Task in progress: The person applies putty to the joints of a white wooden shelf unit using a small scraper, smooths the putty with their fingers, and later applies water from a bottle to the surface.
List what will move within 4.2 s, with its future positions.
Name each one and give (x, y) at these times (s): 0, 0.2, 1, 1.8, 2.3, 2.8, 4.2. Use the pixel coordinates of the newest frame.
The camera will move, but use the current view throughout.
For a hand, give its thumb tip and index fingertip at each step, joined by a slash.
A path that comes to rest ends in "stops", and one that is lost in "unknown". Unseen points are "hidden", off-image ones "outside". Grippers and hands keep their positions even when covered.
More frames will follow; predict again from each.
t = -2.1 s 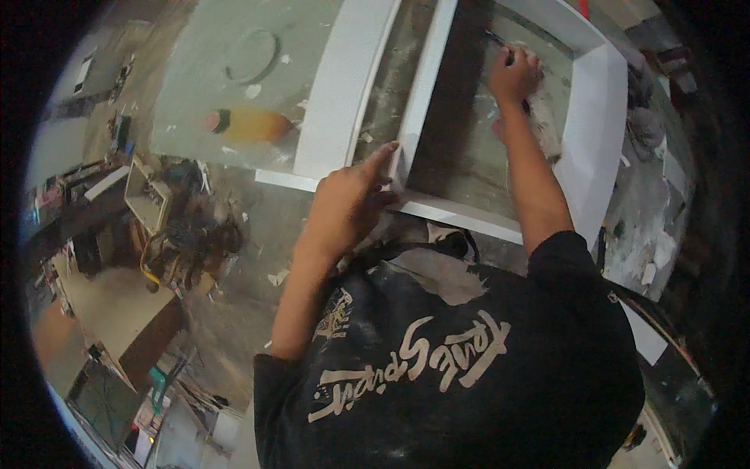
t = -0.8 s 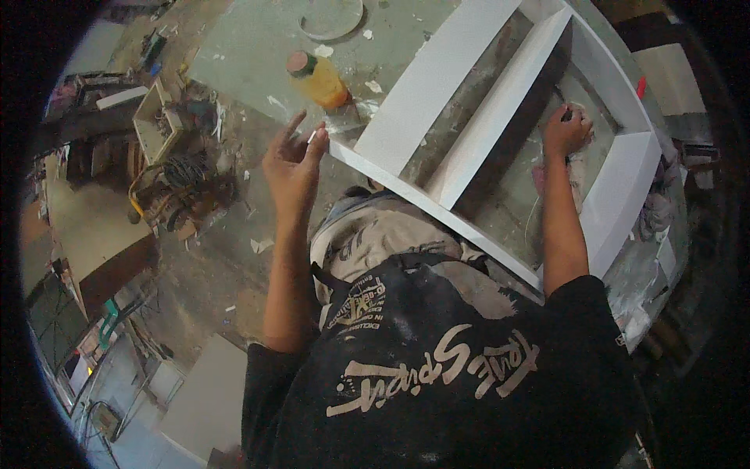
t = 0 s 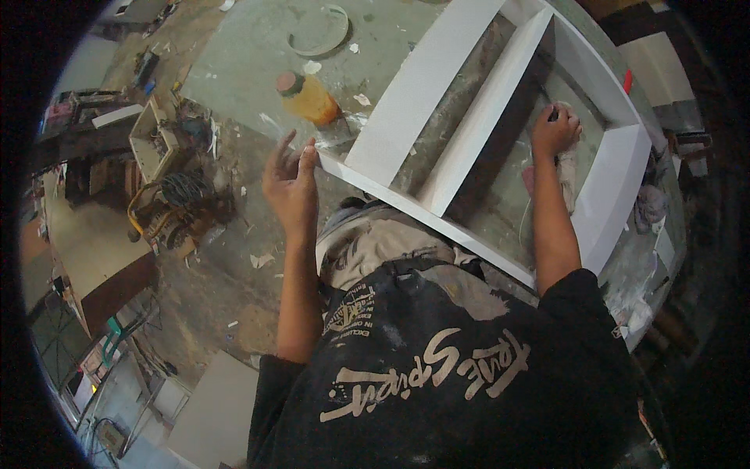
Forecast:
left hand: (310, 148)/(295, 131) (308, 147)/(295, 132) (309, 147)/(289, 127) (304, 162)/(278, 148) (310, 165)/(278, 150) (324, 154)/(301, 131) (385, 190)/(297, 135)

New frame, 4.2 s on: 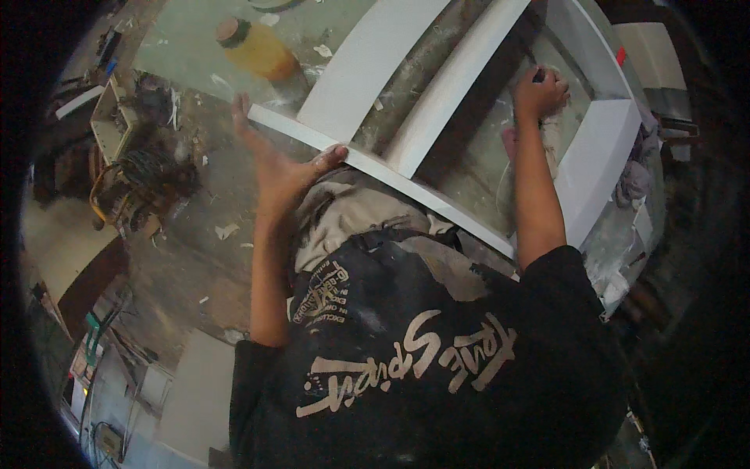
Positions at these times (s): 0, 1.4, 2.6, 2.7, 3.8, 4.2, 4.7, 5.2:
left hand: (345, 150)/(244, 94) (374, 176)/(311, 61) (401, 192)/(426, 69) (405, 196)/(432, 72) (394, 195)/(397, 92) (412, 201)/(409, 91) (399, 193)/(417, 94) (410, 194)/(412, 88)
right hand: (533, 68)/(539, 68) (536, 68)/(546, 68) (528, 63)/(541, 64) (528, 64)/(543, 64) (521, 57)/(532, 56) (520, 58)/(533, 53) (530, 61)/(537, 64) (526, 61)/(534, 62)

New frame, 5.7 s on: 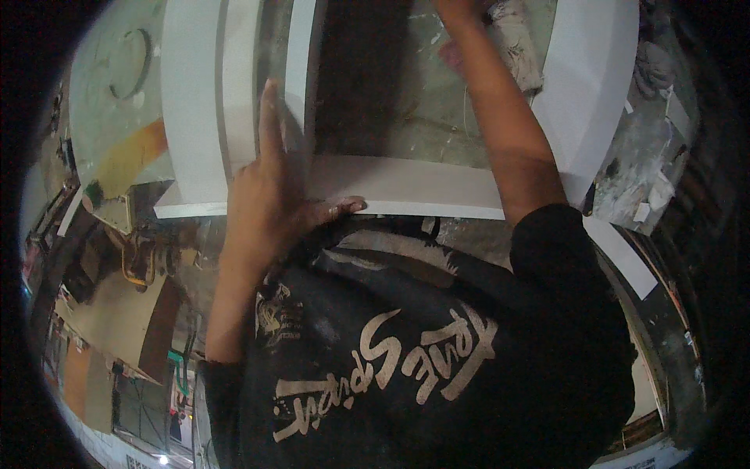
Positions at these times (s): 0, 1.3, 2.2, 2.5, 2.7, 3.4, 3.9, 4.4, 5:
left hand: (342, 200)/(267, 85) (378, 204)/(296, 87) (382, 165)/(296, 50) (381, 136)/(314, 45) (386, 145)/(308, 55) (386, 185)/(297, 58) (383, 187)/(292, 60) (385, 194)/(295, 65) (388, 190)/(398, 115)

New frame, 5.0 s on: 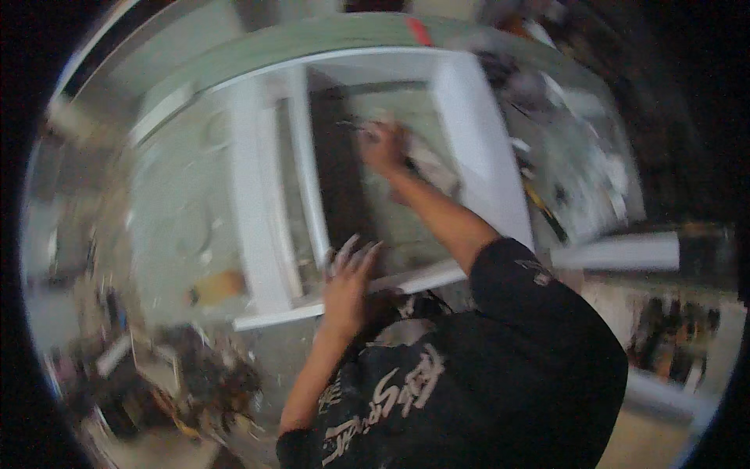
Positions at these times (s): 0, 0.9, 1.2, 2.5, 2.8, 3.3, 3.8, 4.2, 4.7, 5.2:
small dark-handled scraper: (361, 130) (541, 215) (527, 215) (517, 222) hidden hidden hidden hidden hidden hidden
rolled dirty white rag: (429, 164) (429, 164) (429, 164) (429, 164) (429, 164) (425, 160) (425, 155) (428, 150) (422, 92) outside
left hand: (392, 292)/(379, 243) (471, 276)/(461, 271) (471, 275)/(459, 271) (463, 279)/(455, 275) (464, 279)/(453, 269) (477, 252)/(475, 238) (420, 288)/(411, 261) (407, 293)/(410, 268) (260, 354)/(246, 349) (299, 403)/(293, 403)
right hand: (362, 135)/(367, 129) (535, 205)/(535, 204) (521, 208)/(523, 205) (512, 218)/(516, 212) (537, 187)/(538, 180) (430, 171)/(413, 148) (418, 163)/(398, 130) (424, 159)/(407, 121) (391, 151)/(384, 113) outside

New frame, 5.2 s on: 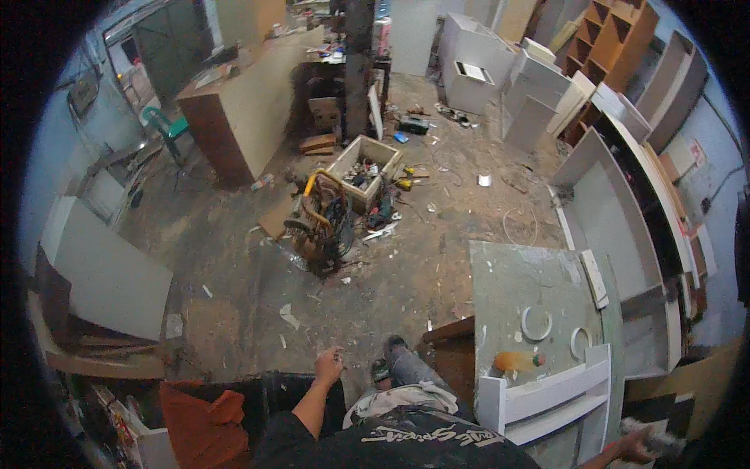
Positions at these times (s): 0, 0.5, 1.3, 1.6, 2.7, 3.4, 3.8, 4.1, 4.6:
rolled dirty white rag: (650, 440) (550, 126) (221, 207) (262, 206) (184, 160) (166, 149) (149, 140) (168, 117) (178, 101)
left hand: (342, 357)/(340, 350) (280, 374)/(272, 374) (241, 335)/(243, 340) (189, 289)/(190, 294) (147, 228)/(150, 233) (129, 191)/(130, 192) (131, 177)/(132, 179) (139, 154)/(140, 157) (155, 125)/(155, 128)
right hand: (650, 407)/(669, 421) (538, 137)/(558, 123) (233, 216)/(224, 202) (259, 216)/(265, 205) (181, 163)/(187, 159) (163, 151)/(167, 149) (149, 141)/(151, 139) (164, 120)/(168, 118) (185, 116)/(186, 119)

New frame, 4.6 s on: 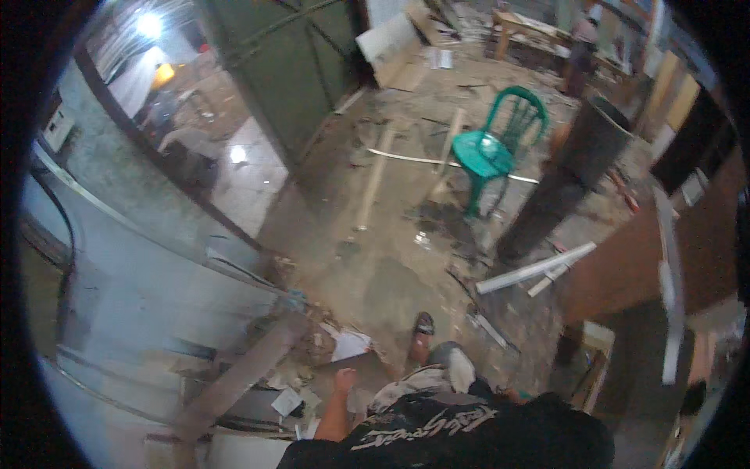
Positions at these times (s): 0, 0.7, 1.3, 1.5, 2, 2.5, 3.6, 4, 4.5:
rolled dirty white rag: (459, 328) (432, 206) (430, 164) (429, 154) (443, 121) (465, 120) (535, 112) (537, 101) (539, 88)
left hand: (357, 368)/(354, 366) (330, 271)/(330, 272) (339, 160)/(339, 163) (343, 152)/(342, 156) (378, 114)/(376, 117) (415, 85)/(412, 87) (485, 83)/(482, 86) (501, 75)/(499, 77) (513, 72)/(511, 75)
right hand: (497, 391)/(495, 391) (431, 216)/(437, 210) (423, 197)/(426, 202) (423, 157)/(429, 159) (438, 121)/(443, 124) (458, 116)/(464, 123) (524, 107)/(527, 113) (525, 97)/(527, 102) (534, 86)/(538, 90)

